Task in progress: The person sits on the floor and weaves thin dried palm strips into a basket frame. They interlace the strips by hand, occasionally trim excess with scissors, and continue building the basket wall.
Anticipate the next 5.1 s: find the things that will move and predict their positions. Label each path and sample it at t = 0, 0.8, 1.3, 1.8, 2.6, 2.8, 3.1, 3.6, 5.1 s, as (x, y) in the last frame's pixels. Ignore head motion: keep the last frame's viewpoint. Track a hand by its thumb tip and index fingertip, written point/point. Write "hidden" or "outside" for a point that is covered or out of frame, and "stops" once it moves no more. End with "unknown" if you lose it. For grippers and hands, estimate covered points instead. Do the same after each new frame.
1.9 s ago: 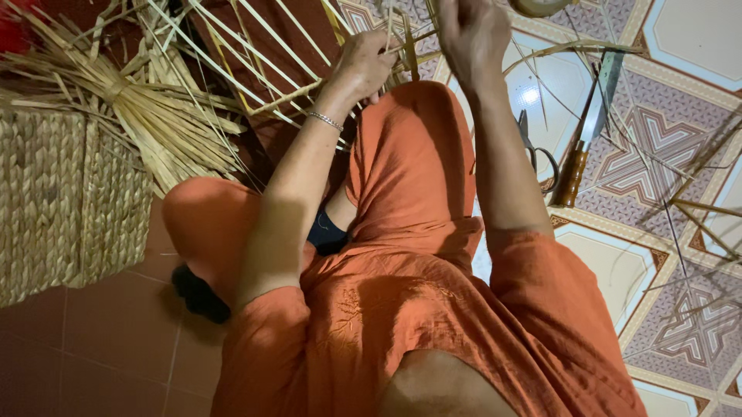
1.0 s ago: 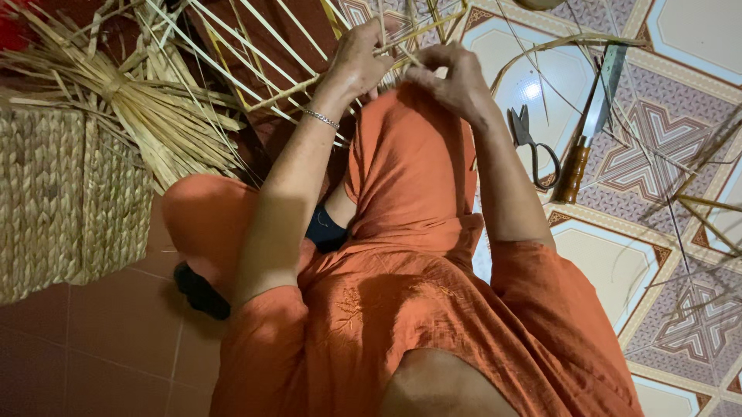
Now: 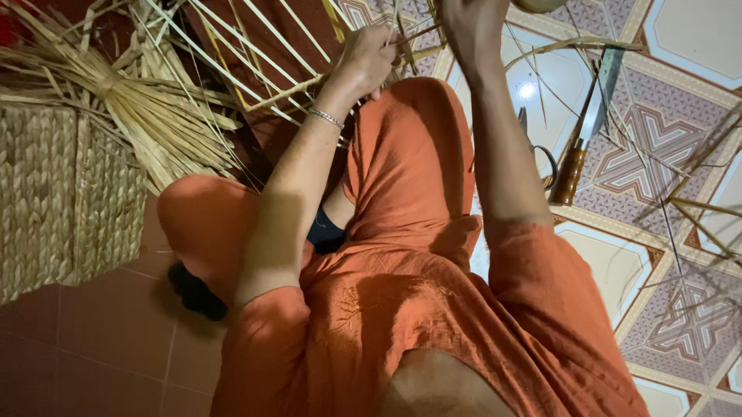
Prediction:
yellow wire basket frame with strips: (327, 37) (324, 51) (316, 20) (318, 11) (331, 23) (341, 25) (327, 39) (311, 39) (320, 40)
pale dried palm strip: hidden hidden hidden hidden (77, 186) (8, 214) (92, 117) (364, 11) (387, 9)
brownish palm binding strand: (406, 44) (397, 37) (381, 25) (379, 24) (388, 24) (395, 25) (408, 25) (411, 48) (407, 31)
left hand: (392, 48)/(396, 50) (149, 70)/(140, 50) (171, 49)/(169, 40) (147, 41)/(143, 36) (71, 245)/(83, 246) (56, 246)/(65, 241) (134, 132)/(122, 118) outside/(387, 6) (388, 28)/outside

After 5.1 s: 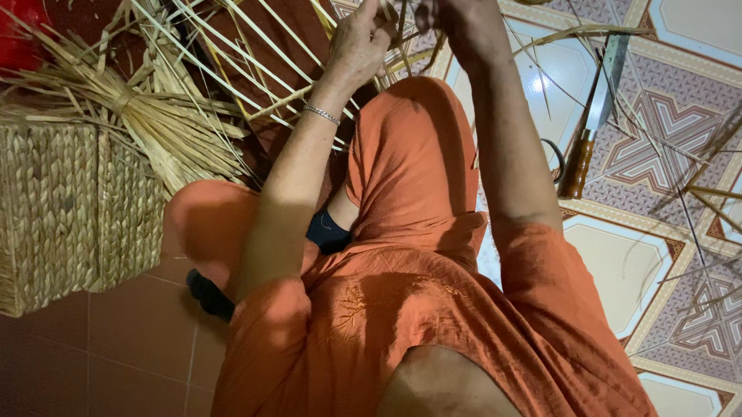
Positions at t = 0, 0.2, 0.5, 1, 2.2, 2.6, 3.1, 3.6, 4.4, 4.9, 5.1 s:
yellow wire basket frame with strips: (319, 44) (319, 44) (319, 45) (318, 37) (324, 37) (322, 41) (329, 44) (317, 43) (329, 32) (303, 31) (296, 28)
pale dried palm strip: (383, 9) (383, 16) (381, 21) (393, 10) (395, 20) (386, 15) (392, 25) (392, 32) hidden hidden hidden
brownish palm binding strand: (402, 29) (430, 22) (422, 20) (403, 51) (414, 60) (410, 60) (406, 76) (401, 59) (423, 45) (395, 31) (389, 32)
left hand: (385, 28)/outside (388, 41)/(387, 6) (391, 39)/(394, 24) (395, 42)/(397, 40) (403, 14)/(394, 38) (402, 2)/(407, 20) (312, 28)/(317, 17) (390, 46)/(388, 36) (401, 25)/(399, 33) (377, 16)/(371, 22) (372, 19)/(368, 28)
right hand: outside/(426, 2) outside/(414, 3) (421, 3)/(426, 11) (401, 59)/(402, 53) (416, 58)/(416, 67) (412, 59)/(419, 65) (417, 57)/(422, 63) (418, 59)/(423, 61) (433, 55)/(442, 55) (411, 32)/(422, 28) (408, 28)/(418, 28)

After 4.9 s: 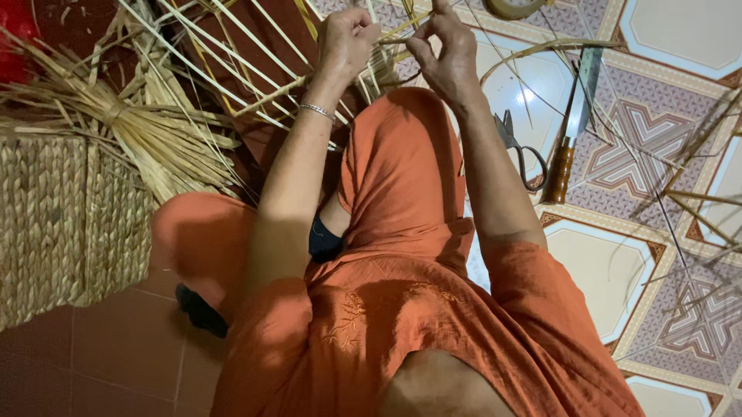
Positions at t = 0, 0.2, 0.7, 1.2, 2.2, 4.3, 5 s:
brownish palm binding strand: (394, 41) (389, 41) (388, 45) (389, 41) (396, 12) (406, 34) (451, 52)
left hand: (376, 26)/(370, 31) (371, 29)/(368, 38) (374, 26)/(373, 35) (380, 51)/outside (376, 49)/(379, 51) (378, 46)/(387, 38) (391, 46)/(388, 14)
right hand: (411, 42)/(421, 38) (407, 38)/(417, 39) (404, 42)/(416, 43) (406, 36)/(418, 34) outside outside outside

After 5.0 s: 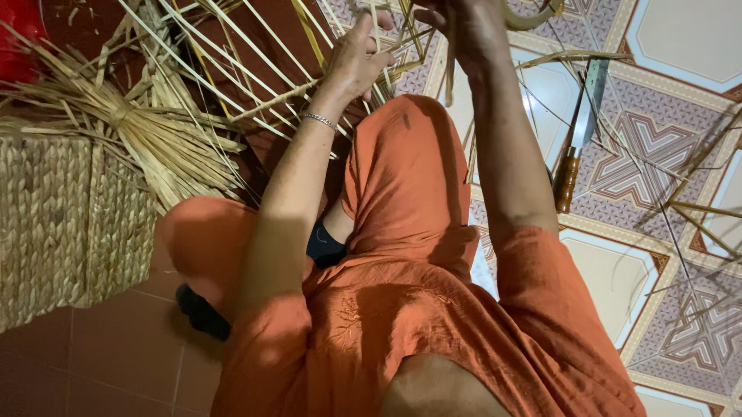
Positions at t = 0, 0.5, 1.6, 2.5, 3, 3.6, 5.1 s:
yellow wire basket frame with strips: (307, 44) (311, 44) (287, 72) (240, 29) (234, 1) outside (262, 104)
brownish palm binding strand: (449, 64) (403, 45) (391, 40) (382, 59) (386, 54) (382, 53) (392, 80)
left hand: (390, 57)/(387, 26) (385, 57)/(388, 46) (126, 98)/(123, 85) (184, 77)/(158, 49) (189, 45)/(165, 11) (179, 20)/outside (77, 233)/(74, 220)
right hand: outside outside/(418, 3) (393, 61)/(402, 64) (390, 60)/(399, 67) (389, 53)/(398, 60) (387, 54)/(393, 58) (398, 99)/(405, 88)

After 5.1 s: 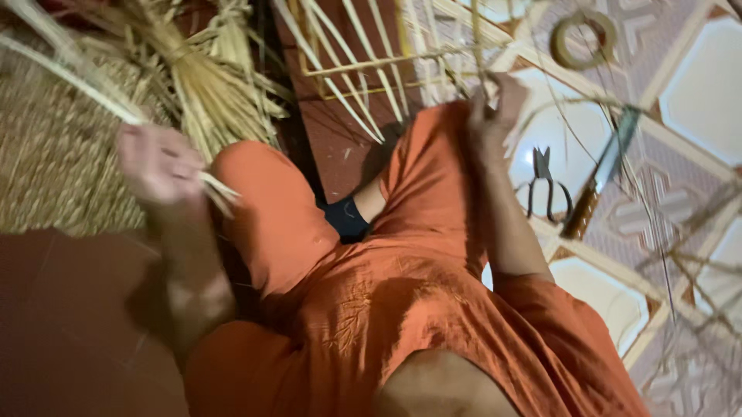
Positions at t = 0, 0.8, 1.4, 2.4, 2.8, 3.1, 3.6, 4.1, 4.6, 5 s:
yellow wire basket frame with strips: (394, 32) (459, 100) (459, 100) (459, 100) (459, 100) (459, 100) (459, 100) (482, 75) (475, 48) (487, 46)
pale dried palm strip: (107, 100) (482, 128) (412, 101) (370, 104) (391, 106) (426, 103) (402, 96) (423, 64) (466, 71) (467, 72)
tan dried palm strip: (99, 79) (483, 131) (485, 122) (566, 119) (567, 137) hidden hidden hidden hidden hidden
long thin palm strip: (116, 104) (470, 156) (429, 99) (424, 143) (428, 152) (453, 158) (570, 155) (584, 129) stops
left hand: (144, 127)/(146, 113) (440, 201)/(441, 191) (431, 167)/(431, 157) (407, 118)/(407, 119) (420, 127)/(420, 124) (452, 138)/(454, 133) (416, 116)/(423, 112) (428, 16)/(428, 30) (465, 50)/(459, 55) (470, 45)/(466, 49)
right hand: (480, 83)/(490, 74) (481, 158)/(464, 140) (502, 141)/(475, 139) (579, 138)/(570, 137) (575, 179)/(579, 167) (465, 222)/(458, 211) (534, 180)/(543, 170) (473, 104)/(481, 88) (486, 80)/(483, 90) (490, 80)/(493, 86)

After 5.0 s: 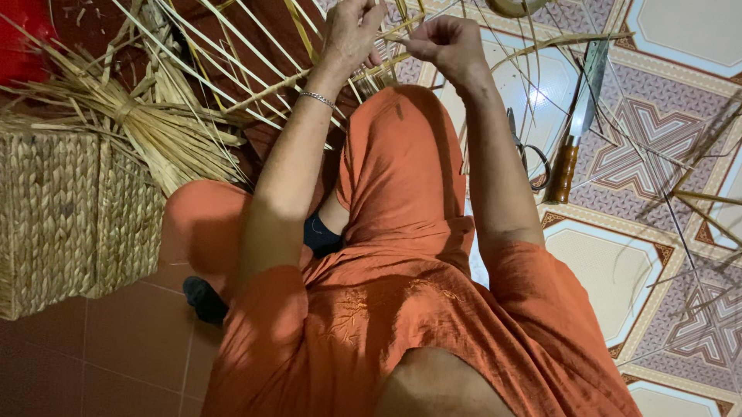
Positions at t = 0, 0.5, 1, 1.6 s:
pale dried palm strip: (388, 36) (381, 10) hidden hidden
brownish palm binding strand: (403, 23) (429, 56) (407, 20) (409, 30)
left hand: (383, 5)/(382, 10) (384, 20)/outside (381, 30)/(387, 17) (392, 27)/(378, 19)
right hand: (413, 38)/(420, 44) outside outside (398, 54)/(401, 54)

